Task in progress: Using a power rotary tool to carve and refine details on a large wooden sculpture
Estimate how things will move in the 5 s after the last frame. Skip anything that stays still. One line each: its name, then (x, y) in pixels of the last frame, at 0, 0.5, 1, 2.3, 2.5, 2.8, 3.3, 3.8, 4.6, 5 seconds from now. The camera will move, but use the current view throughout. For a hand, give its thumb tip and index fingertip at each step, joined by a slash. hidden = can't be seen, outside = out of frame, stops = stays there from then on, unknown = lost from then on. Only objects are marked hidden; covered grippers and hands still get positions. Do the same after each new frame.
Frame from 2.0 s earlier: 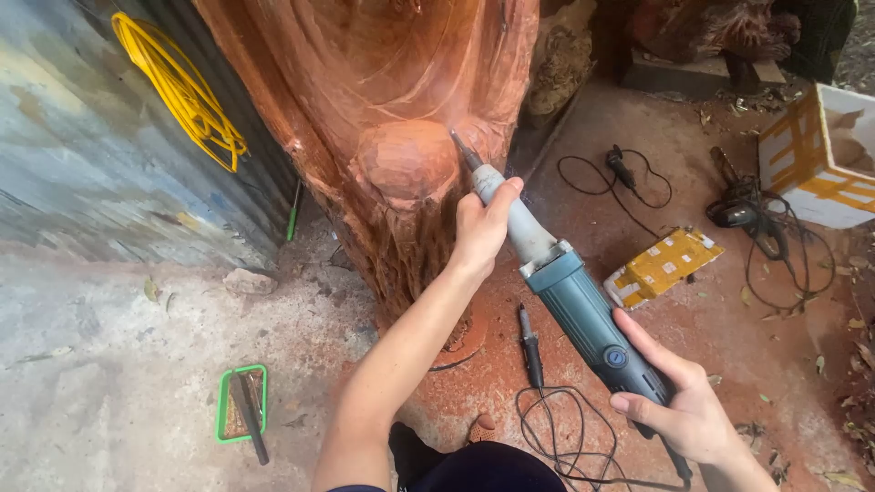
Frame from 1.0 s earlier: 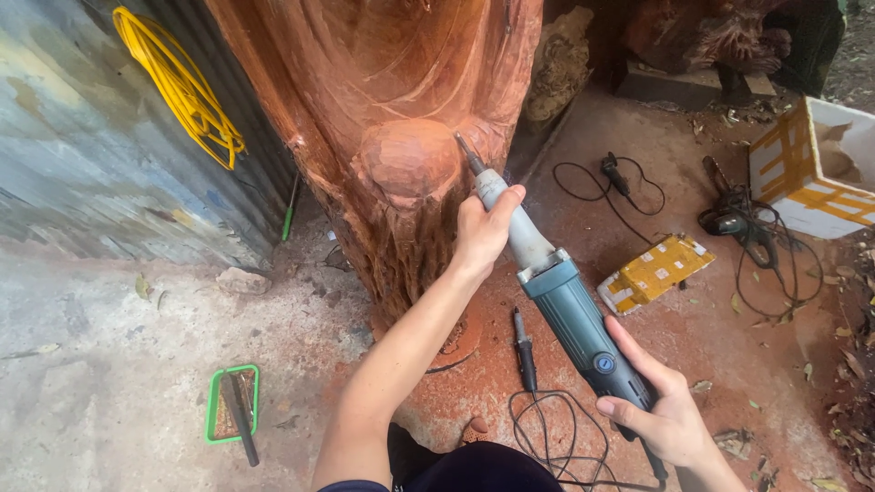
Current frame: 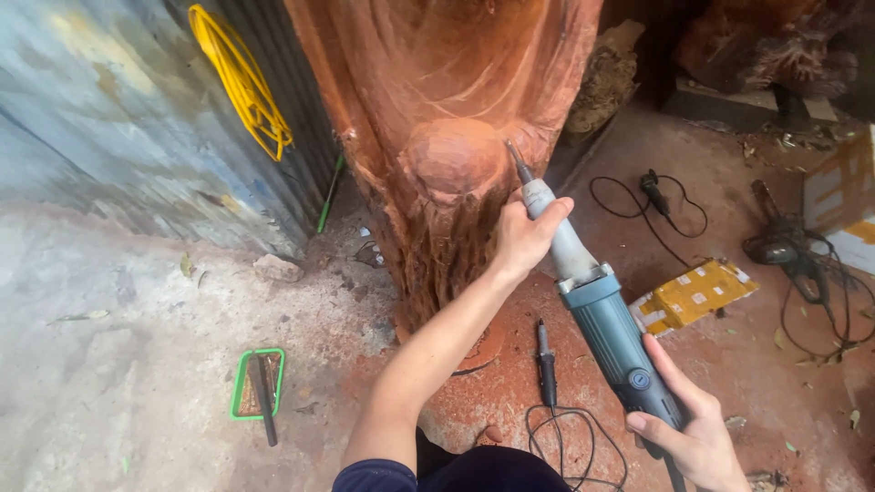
teal and silver rotary die grinder: (599, 313) (596, 315) (591, 303) (588, 314) (588, 318) (589, 317) (586, 320) (586, 319) (584, 314) (562, 331)
left hand: (567, 201)/(555, 213) (566, 204)/(554, 216) (558, 194)/(547, 212) (564, 206)/(548, 223) (564, 208)/(549, 208) (564, 210)/(547, 216) (564, 212)/(546, 215) (562, 209)/(546, 220) (560, 202)/(545, 227) (550, 214)/(540, 205)
right hand: (629, 417)/(647, 339) (625, 419)/(645, 343) (618, 406)/(636, 327) (609, 415)/(632, 341) (609, 419)/(634, 345) (610, 416)/(635, 342) (607, 419)/(629, 347) (606, 414)/(631, 344) (605, 410)/(629, 339) (567, 433)/(602, 367)

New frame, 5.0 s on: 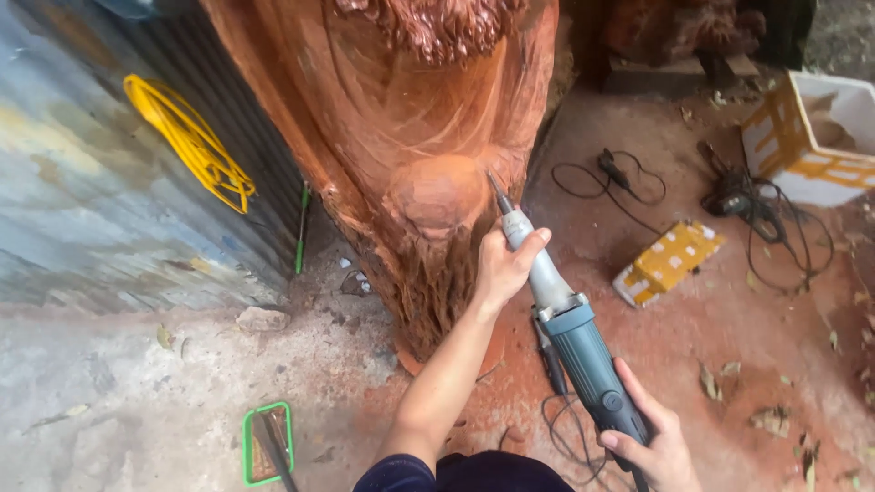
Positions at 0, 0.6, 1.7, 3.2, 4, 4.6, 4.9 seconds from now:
teal and silver rotary die grinder: (576, 339) (568, 353) (568, 359) (556, 356) (557, 366) (545, 370) (540, 362)
left hand: (543, 232)/(529, 222) (544, 243)/(526, 243) (548, 253)/(532, 253) (538, 246)/(529, 242) (548, 260)/(527, 248) (542, 254)/(524, 246) (532, 248)/(519, 222)
right hand: (602, 436)/(619, 363) (588, 451)/(611, 383) (586, 458)/(610, 388) (570, 452)/(594, 385) (568, 464)/(594, 398) (551, 468)/(581, 403) (546, 463)/(577, 395)

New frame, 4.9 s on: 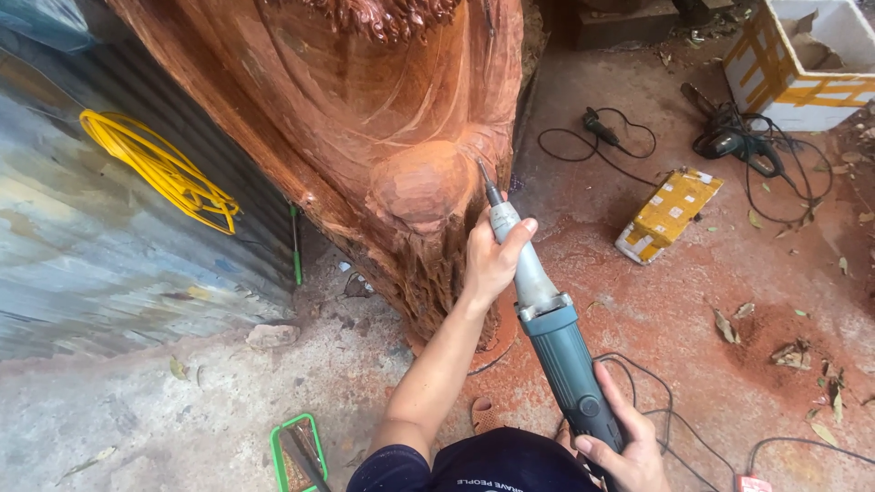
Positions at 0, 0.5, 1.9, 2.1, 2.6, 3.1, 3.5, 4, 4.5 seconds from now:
left hand: (529, 224)/(512, 198) (537, 234)/(520, 237) (532, 225)/(518, 238) (537, 232)/(518, 234) (543, 243)/(525, 242) (537, 235)/(518, 231) (543, 245)/(524, 241) (542, 244)/(528, 250) (542, 251)/(528, 251)
right hand: (577, 440)/(599, 366) (575, 448)/(598, 379) (576, 438)/(596, 365) (580, 446)/(599, 374) (581, 453)/(599, 383) (576, 443)/(593, 376) (577, 447)/(594, 380) stops

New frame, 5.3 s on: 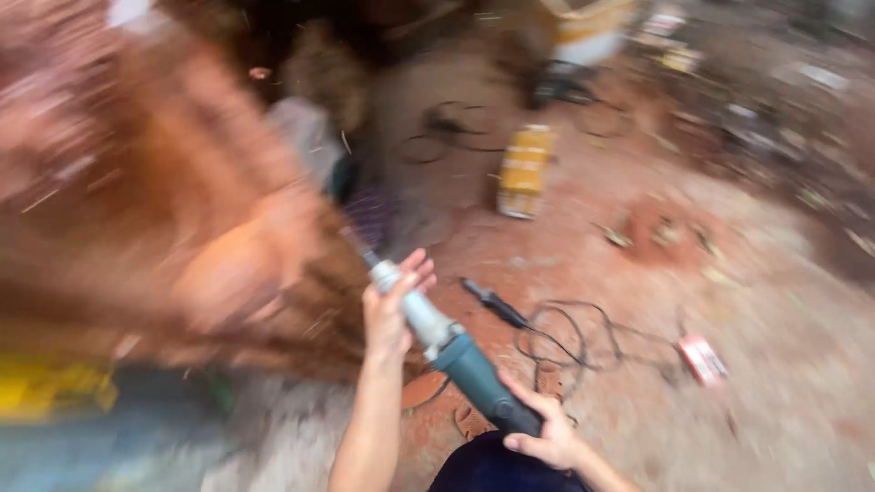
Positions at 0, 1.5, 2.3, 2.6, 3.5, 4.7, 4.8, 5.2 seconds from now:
teal and silver rotary die grinder: (461, 362) (621, 452) (625, 464) (618, 464) (472, 384) (426, 328) (429, 329) (431, 335)
left hand: (415, 275)/(411, 266) (567, 344)/(568, 343) (575, 354)/(574, 353) (563, 361)/(556, 361) (419, 284)/(401, 276) (354, 240)/(354, 256) (361, 241)/(360, 255) (365, 247)/(363, 258)
right hand: (505, 440)/(504, 377) outside/(674, 480) outside/(669, 478) outside/(658, 474) (527, 479)/(520, 379) (494, 411)/(478, 318) (494, 414)/(481, 320) (496, 419)/(482, 326)

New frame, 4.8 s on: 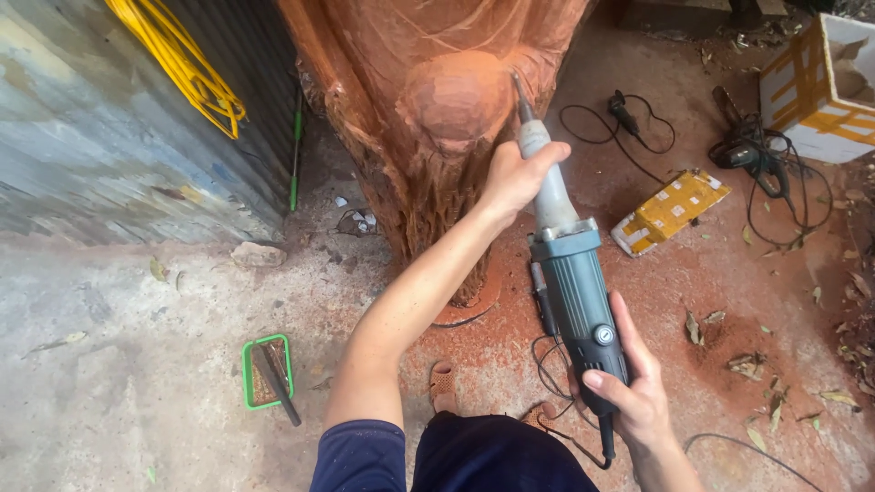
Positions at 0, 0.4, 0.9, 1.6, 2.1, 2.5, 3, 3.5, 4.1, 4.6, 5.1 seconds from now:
teal and silver rotary die grinder: (570, 268) (567, 274) (563, 280) (562, 294) (560, 297) (555, 295) (553, 300) (553, 300) (558, 280) (557, 286) (546, 291)
left hand: (566, 150)/(551, 163) (566, 158)/(552, 168) (568, 167)/(549, 172) (569, 182)/(530, 151) (567, 186)/(533, 155) (566, 184)/(543, 179) (564, 190)/(543, 182) (563, 191)/(542, 178) (564, 168)/(547, 172) (567, 176)/(549, 181) (562, 183)/(544, 178)
right hand: (587, 376)/(618, 294) (581, 382)/(612, 301) (574, 385)/(609, 308) (572, 399)/(605, 322) (568, 399)/(601, 326) (560, 395)/(592, 323) (556, 397)/(589, 328) (556, 398)/(588, 328) (567, 381)/(595, 306) (564, 387)/(595, 313) (548, 391)/(584, 321)

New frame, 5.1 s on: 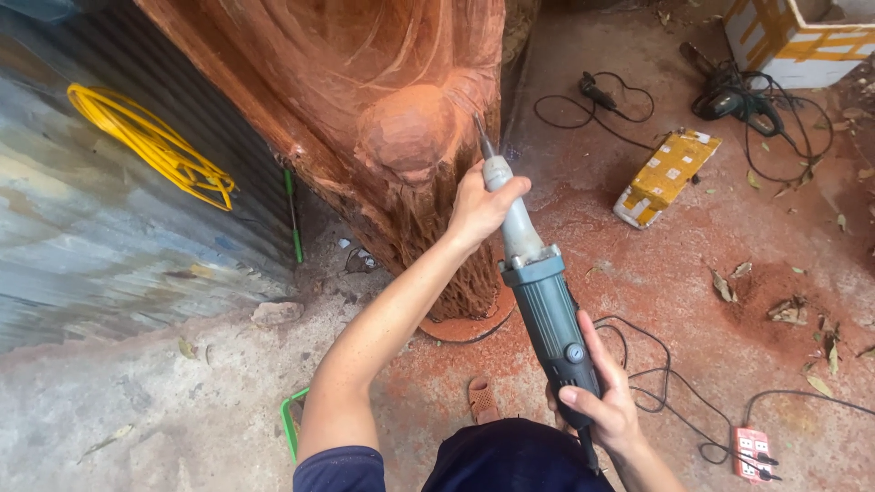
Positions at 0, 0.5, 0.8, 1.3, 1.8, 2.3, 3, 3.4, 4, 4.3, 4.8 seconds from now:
teal and silver rotary die grinder: (539, 292) (533, 304) (529, 309) (547, 263) (579, 237) (598, 210) (594, 221) (595, 218) (594, 229) (599, 238) (595, 236)
left hand: (528, 185)/(510, 184) (527, 198)/(507, 173) (524, 203)/(502, 171) (523, 152)/(509, 164) (531, 133)/(518, 148) (529, 116)/(519, 131) (527, 120)/(518, 134) (527, 113)/(519, 130) (530, 118)/(517, 138) (538, 126)/(530, 141) (537, 128)/(529, 145)
right hand: (563, 391)/(585, 313) (544, 402)/(573, 328) (539, 406)/(569, 334) (579, 364)/(594, 283) (633, 338)/(632, 249) (677, 307)/(655, 214) (663, 328)/(655, 232) (664, 329)/(658, 232) (658, 338)/(655, 243) (656, 347)/(655, 252) (652, 341)/(650, 247)

